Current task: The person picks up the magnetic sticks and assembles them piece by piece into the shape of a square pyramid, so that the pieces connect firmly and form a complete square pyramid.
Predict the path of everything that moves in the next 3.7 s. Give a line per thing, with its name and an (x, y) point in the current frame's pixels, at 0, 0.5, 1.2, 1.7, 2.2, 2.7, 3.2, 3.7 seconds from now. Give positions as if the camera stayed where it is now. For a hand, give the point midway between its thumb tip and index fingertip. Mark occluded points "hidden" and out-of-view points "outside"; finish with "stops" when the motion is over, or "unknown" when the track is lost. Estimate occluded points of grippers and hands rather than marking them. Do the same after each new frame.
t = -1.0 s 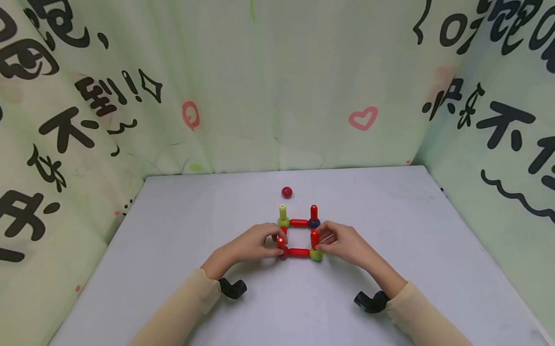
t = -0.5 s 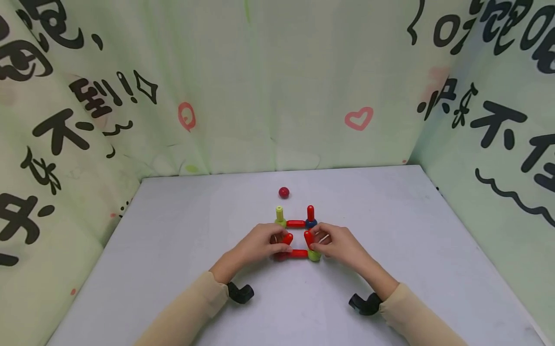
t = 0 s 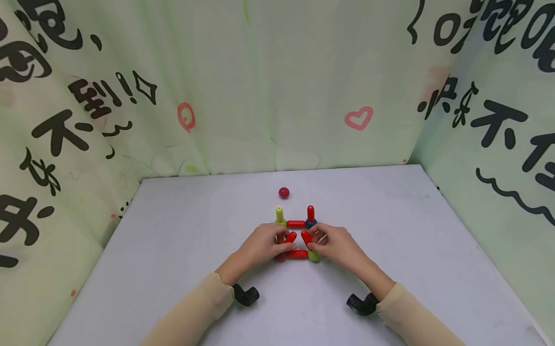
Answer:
red magnetic ball: (284, 193) (284, 193) (284, 193) (284, 193) (284, 193) (281, 201) (278, 208) (300, 222)
yellow-green magnetic stick: (279, 214) (279, 214) (288, 224) stops
red magnetic stick: (310, 212) (310, 212) (306, 224) (305, 226) (305, 226) (305, 226) (305, 226) hidden
left hand: (300, 243) (287, 212) (298, 223) (296, 224) (294, 201) (293, 198) (290, 207) (306, 220)
right hand: (315, 241) (322, 212) (313, 225) (313, 225) (319, 227) stops

